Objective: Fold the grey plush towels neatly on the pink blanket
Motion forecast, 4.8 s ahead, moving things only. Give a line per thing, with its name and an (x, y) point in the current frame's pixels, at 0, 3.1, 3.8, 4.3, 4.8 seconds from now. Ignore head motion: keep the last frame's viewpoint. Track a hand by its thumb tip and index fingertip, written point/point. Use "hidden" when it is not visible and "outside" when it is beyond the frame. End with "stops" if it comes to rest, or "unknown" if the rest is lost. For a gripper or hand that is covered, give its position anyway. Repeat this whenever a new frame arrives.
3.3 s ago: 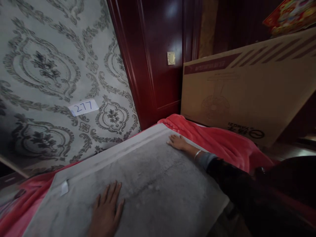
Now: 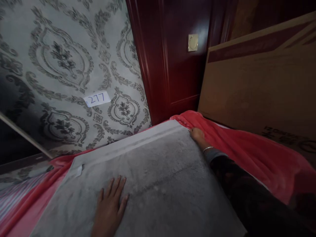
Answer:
left hand: (124, 196)/(125, 180) outside outside outside/(113, 223) outside

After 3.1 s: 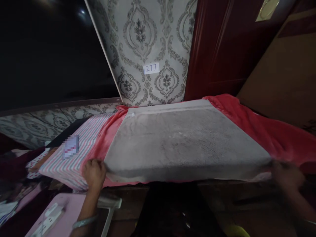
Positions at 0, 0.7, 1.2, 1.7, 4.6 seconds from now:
left hand: (103, 160)/(102, 160) (138, 148)/(134, 142) (155, 145)/(152, 137) (124, 142)/(117, 136) (155, 114)/(154, 109)

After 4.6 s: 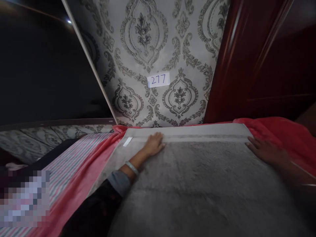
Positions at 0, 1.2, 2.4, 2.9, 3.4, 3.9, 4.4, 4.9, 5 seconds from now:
left hand: (162, 144)/(161, 135) (140, 142)/(139, 138) outside/(118, 225) outside/(114, 228) outside/(120, 235) outside outside/(178, 210) outside/(189, 206) outside/(189, 206)
right hand: (247, 141)/(248, 137) (223, 141)/(221, 138) outside outside outside outside outside/(228, 222) outside outside

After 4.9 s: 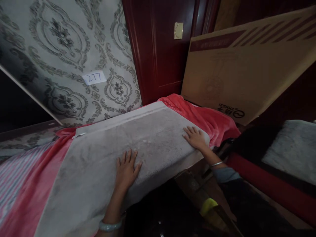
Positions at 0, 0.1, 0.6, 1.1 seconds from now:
left hand: (139, 162)/(136, 152) (139, 162)/(136, 152) (137, 164)/(133, 154) (74, 190)/(67, 183)
right hand: (183, 135)/(184, 129) (188, 133)/(189, 128) (170, 133)/(170, 128) (170, 135)/(170, 129)

